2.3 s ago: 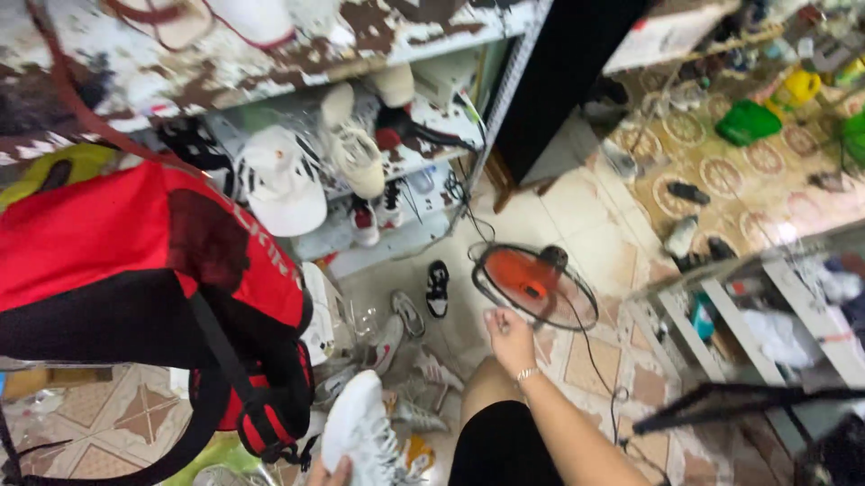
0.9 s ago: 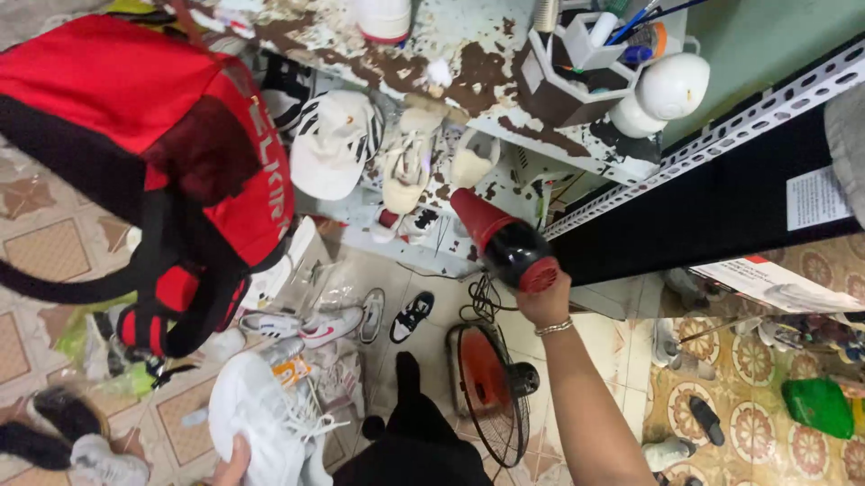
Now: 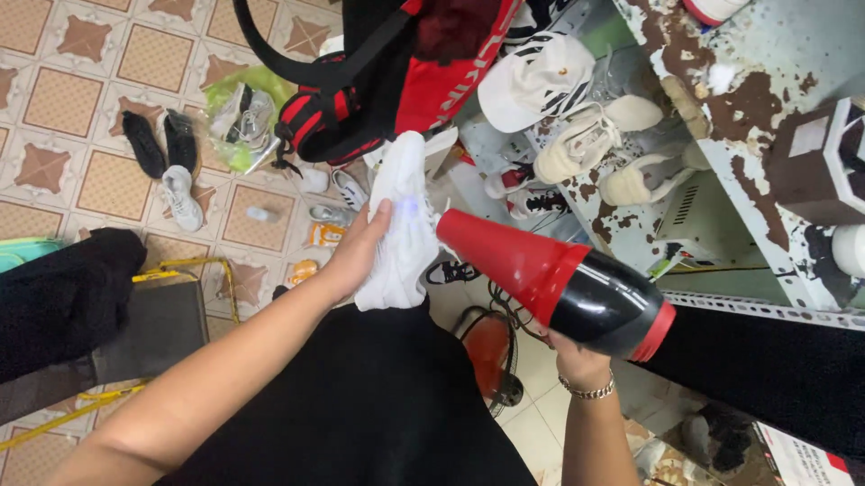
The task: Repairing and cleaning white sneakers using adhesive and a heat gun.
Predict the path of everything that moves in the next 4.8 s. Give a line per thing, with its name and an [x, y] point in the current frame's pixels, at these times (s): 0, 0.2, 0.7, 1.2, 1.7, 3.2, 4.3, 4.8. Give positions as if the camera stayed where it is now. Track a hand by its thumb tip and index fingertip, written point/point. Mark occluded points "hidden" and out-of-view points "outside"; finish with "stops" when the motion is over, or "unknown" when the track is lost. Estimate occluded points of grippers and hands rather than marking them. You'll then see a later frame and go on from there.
white lace-up sneaker: [400, 227] [402, 236] [412, 238] [416, 238] [409, 242] [404, 247] [353, 237] [332, 265]
red and black hair dryer: [561, 286] [560, 278] [563, 278] [568, 273] [562, 273] [555, 275] [543, 241] [662, 152]
left hand: [382, 203]/[386, 196] [413, 236]/[402, 204] [427, 254]/[398, 194] [429, 261]/[398, 193] [422, 263]/[392, 198] [415, 269]/[388, 202] [355, 245]/[357, 228] [313, 260]/[333, 253]
right hand: [546, 320]/[555, 301] [553, 314]/[546, 312] [559, 318]/[550, 312] [565, 320]/[554, 309] [562, 321]/[552, 311] [555, 319]/[547, 309] [517, 292]/[532, 267] [641, 178]/[660, 188]

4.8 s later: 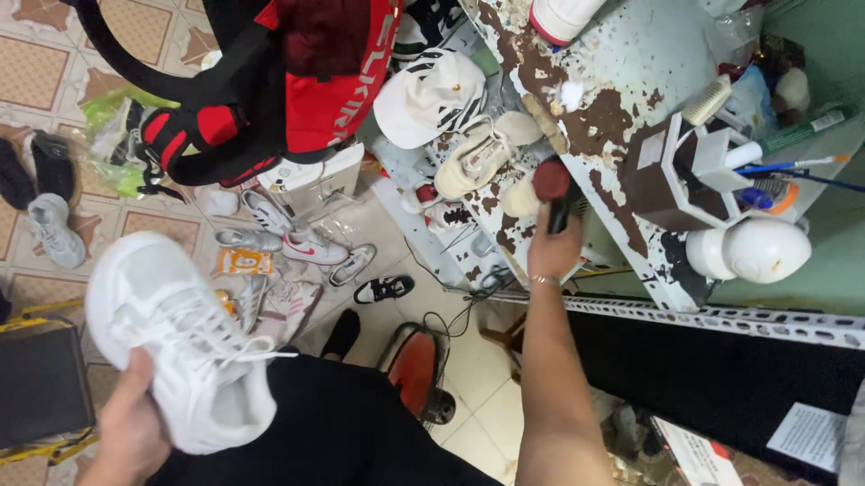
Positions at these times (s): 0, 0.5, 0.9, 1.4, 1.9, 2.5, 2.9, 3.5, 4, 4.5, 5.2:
white lace-up sneaker: [178, 344] [155, 346] [159, 347] [154, 349] [139, 365] [135, 325] [41, 348] [71, 301] [154, 293] [158, 330] [234, 366]
red and black hair dryer: [554, 186] [550, 177] [547, 169] [547, 169] [547, 169] [547, 169] [547, 169] [547, 169] hidden hidden hidden
pair of cream sneakers: [503, 170] [503, 170] [503, 170] [496, 173] [510, 157] [518, 189] [484, 241] [342, 363] [308, 409] [267, 399] [282, 455]
left hand: [143, 349]/[186, 326] [87, 350]/[130, 295] [84, 353]/[135, 304] [70, 361]/[127, 310] [60, 381]/[109, 325] [47, 331]/[125, 288] outside/[2, 310] outside/[84, 265] [149, 250]/[172, 282] [171, 299]/[178, 315] [235, 361]/[250, 369]
right hand: [539, 207]/[560, 216] [562, 188]/[570, 184] [525, 204]/[543, 196] [482, 224]/[484, 187] [503, 170]/[515, 172] [582, 208]/[560, 188] [548, 267]/[522, 234] [338, 417]/[354, 406] [247, 443]/[278, 438] [225, 407]/[238, 416] [275, 458]/[297, 461]

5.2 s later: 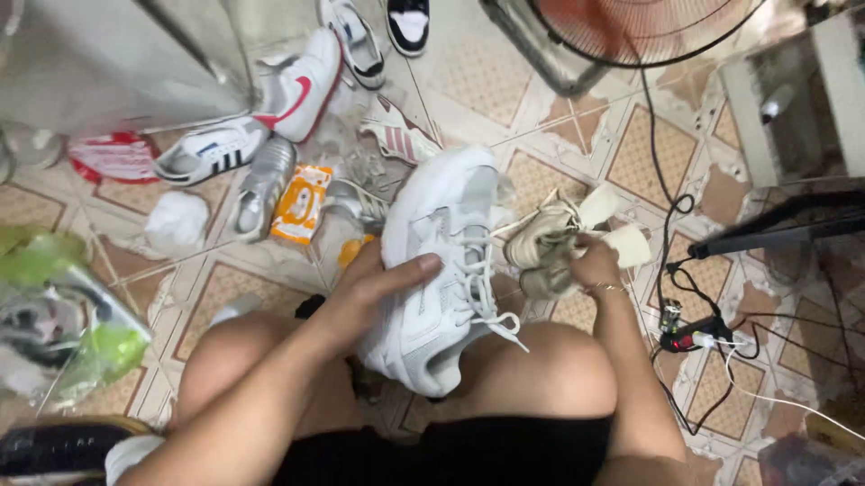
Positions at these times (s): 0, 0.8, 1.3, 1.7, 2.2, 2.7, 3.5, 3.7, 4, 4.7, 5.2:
white lace-up sneaker: [435, 270] outside outside outside outside outside outside outside outside outside outside
pair of cream sneakers: [568, 246] outside stops
left hand: [429, 262]/[449, 245] outside/[471, 483] outside/[475, 465] outside/[463, 484] outside outside outside/[455, 483] outside/[462, 481] outside outside outside
right hand: [559, 258]/[572, 234] outside/[521, 415] [519, 483]/[525, 415] outside/[526, 433] outside outside outside outside outside outside outside

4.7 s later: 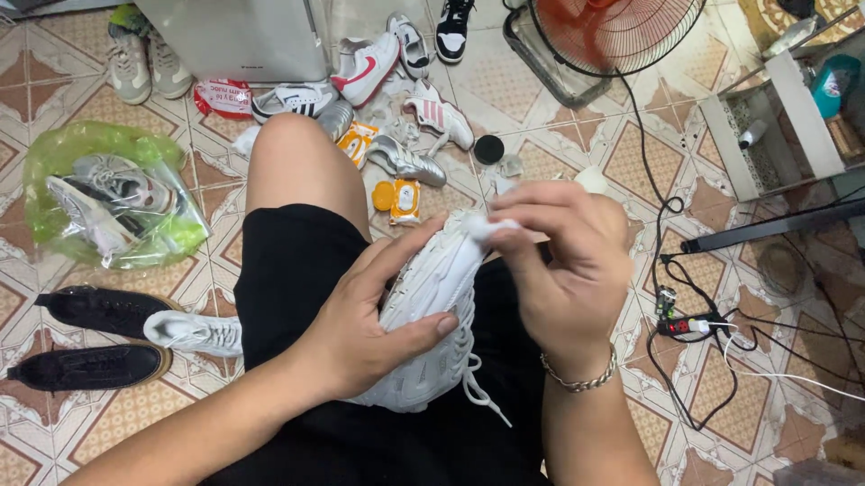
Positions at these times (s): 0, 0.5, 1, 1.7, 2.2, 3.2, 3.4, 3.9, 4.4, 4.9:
white lace-up sneaker: [422, 317] [420, 320] [421, 320] [425, 316] [410, 310] [410, 315] [414, 305] [406, 286] [402, 338] [405, 315]
small white cotton wad: [484, 228] [465, 235] [462, 248] [494, 196] [465, 230] [418, 247] [458, 217] [515, 194] [473, 195] [500, 193]
left hand: [448, 326]/[439, 219] [453, 325]/[436, 220] [453, 327]/[440, 223] [433, 323]/[440, 223] [400, 305]/[420, 235] [432, 272]/[406, 234] [437, 273]/[415, 224] [402, 223]/[401, 199] [401, 213]/[441, 225] [365, 398]/[368, 348]
right hand: [500, 223]/[508, 215] [459, 229]/[469, 231] [469, 227]/[477, 230] [508, 193]/[505, 197] [484, 230]/[476, 222] [429, 235]/[434, 230] [453, 217]/[454, 214] [525, 191]/[520, 187] [488, 195]/[479, 192] [507, 198]/[502, 192]

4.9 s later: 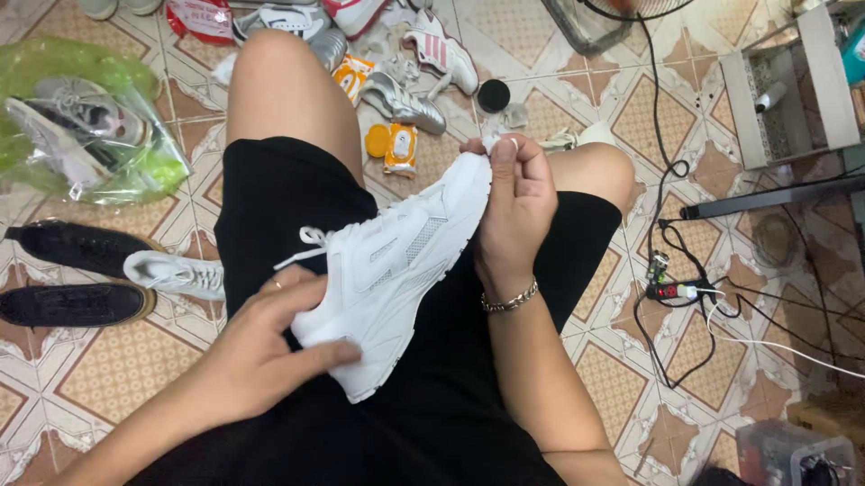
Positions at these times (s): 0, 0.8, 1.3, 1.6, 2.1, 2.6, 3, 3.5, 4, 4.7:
white lace-up sneaker: [389, 277] [375, 175] [379, 179] [377, 180] [409, 197] [415, 213] [451, 223] [482, 223] [518, 195] [525, 198]
small white cotton wad: [497, 140] [488, 166] [465, 170] [464, 167] hidden hidden hidden hidden hidden hidden
left hand: [347, 364]/[349, 311] [346, 164]/[351, 152] [352, 168]/[351, 157] [353, 163]/[357, 159] [336, 133]/[356, 154] [348, 144]/[371, 172] [407, 129]/[422, 169] [455, 113]/[467, 160] [512, 70]/[508, 127] [532, 56]/[530, 116]
right hand: [505, 147]/[499, 140] [494, 164]/[497, 159] [466, 172]/[468, 175] [466, 170]/[469, 171] [410, 223]/[416, 223] [413, 257]/[420, 254] [466, 254]/[472, 254] [505, 251]/[511, 256] [499, 241]/[511, 240] [521, 224]/[523, 229]

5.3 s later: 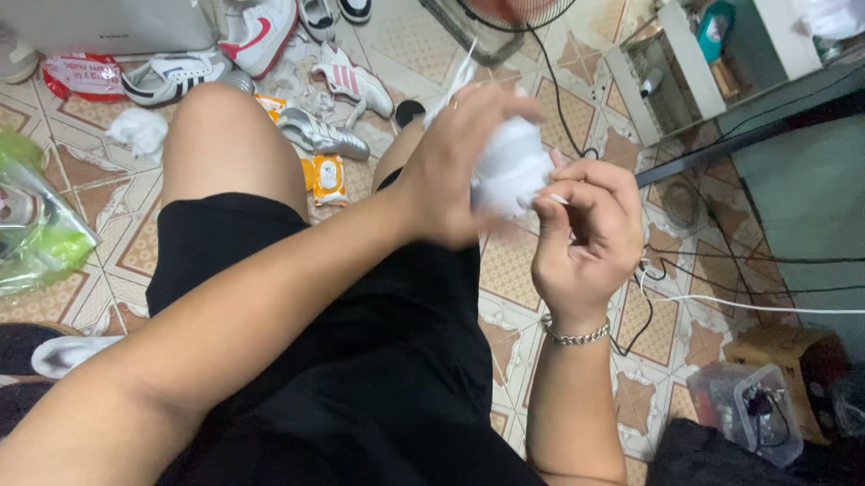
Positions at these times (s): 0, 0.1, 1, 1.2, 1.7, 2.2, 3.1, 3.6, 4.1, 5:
white lace-up sneaker: [506, 165] [504, 171] [382, 199] [377, 198] [414, 191] [401, 204] [359, 212] stops
small white cotton wad: [551, 200] [553, 205] [496, 208] [486, 209] hidden hidden [478, 195] [467, 213] hidden hidden
left hand: [521, 159]/[511, 106] [515, 188]/[512, 110] [441, 242]/[462, 144] [433, 237]/[456, 132] [438, 220]/[459, 133] [437, 233]/[467, 148] [430, 239]/[463, 163] [425, 241]/[462, 170] [428, 218]/[463, 176] [441, 229]/[472, 195]
right hand: [531, 194]/[539, 199] [544, 194]/[549, 202] [468, 223]/[470, 224] [475, 207]/[474, 214] [453, 206]/[458, 206] [489, 198]/[488, 200] [465, 201]/[466, 203] [468, 199]/[465, 202] [464, 193]/[459, 194] [471, 203]/[466, 205]

